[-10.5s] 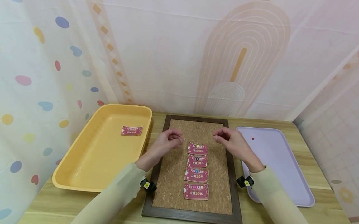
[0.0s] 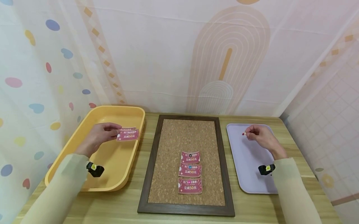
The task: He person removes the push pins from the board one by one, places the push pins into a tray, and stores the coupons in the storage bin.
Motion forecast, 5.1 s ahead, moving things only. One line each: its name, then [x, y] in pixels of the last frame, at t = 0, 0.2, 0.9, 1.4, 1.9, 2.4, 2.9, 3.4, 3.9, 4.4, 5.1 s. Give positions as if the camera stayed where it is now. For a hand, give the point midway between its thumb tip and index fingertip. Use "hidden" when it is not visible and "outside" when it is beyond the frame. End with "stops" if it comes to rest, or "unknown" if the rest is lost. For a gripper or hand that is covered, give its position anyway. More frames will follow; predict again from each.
pink coupon: [128, 135] [124, 135] [120, 139] [121, 140] stops
left hand: [113, 130] [111, 130] [107, 134] [107, 134] [108, 135] [107, 126] [133, 124] [162, 139] [175, 151] stops
right hand: [237, 134] [237, 135] [237, 137] [237, 138] [237, 139] [237, 138] [235, 134] [215, 137] [192, 145] [183, 153] [183, 154]

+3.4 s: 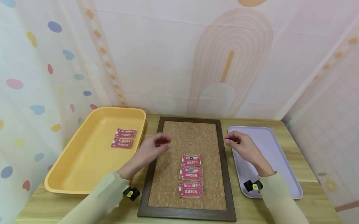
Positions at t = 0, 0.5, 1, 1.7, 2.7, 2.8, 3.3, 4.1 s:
pink coupon: [191, 161] [191, 161] [191, 161] [191, 161] [191, 161] [191, 161] [191, 161] [188, 150]
black push pin: [191, 158] [191, 158] [191, 158] [191, 158] [192, 157] [192, 157] [193, 150] [203, 144]
left hand: [162, 142] [176, 153] [176, 154] [175, 156] [175, 156] [176, 156] [175, 157] [171, 144]
right hand: [216, 139] [192, 148] [183, 155] [184, 157] [185, 159] [185, 158] [186, 150] [195, 144]

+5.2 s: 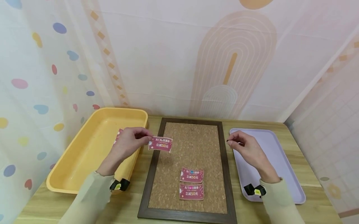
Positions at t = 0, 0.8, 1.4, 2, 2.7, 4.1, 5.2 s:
pink coupon: [160, 144] [129, 146] [119, 145] [115, 147] [119, 152] hidden [120, 152]
black push pin: [227, 141] [242, 139] [252, 140] [254, 145] [254, 148] hidden [252, 145]
left hand: [143, 136] [114, 140] [105, 140] [102, 140] [108, 146] [145, 137] [171, 162]
right hand: [220, 142] [233, 140] [242, 141] [245, 145] [246, 148] [226, 142] [197, 159]

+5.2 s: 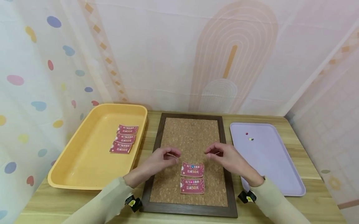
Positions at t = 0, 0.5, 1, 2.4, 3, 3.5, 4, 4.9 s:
left hand: [171, 157] [176, 160] [177, 157] [178, 164] stops
right hand: [198, 153] [189, 158] [185, 162] [184, 166] [185, 166] [185, 167] [185, 167] [188, 164]

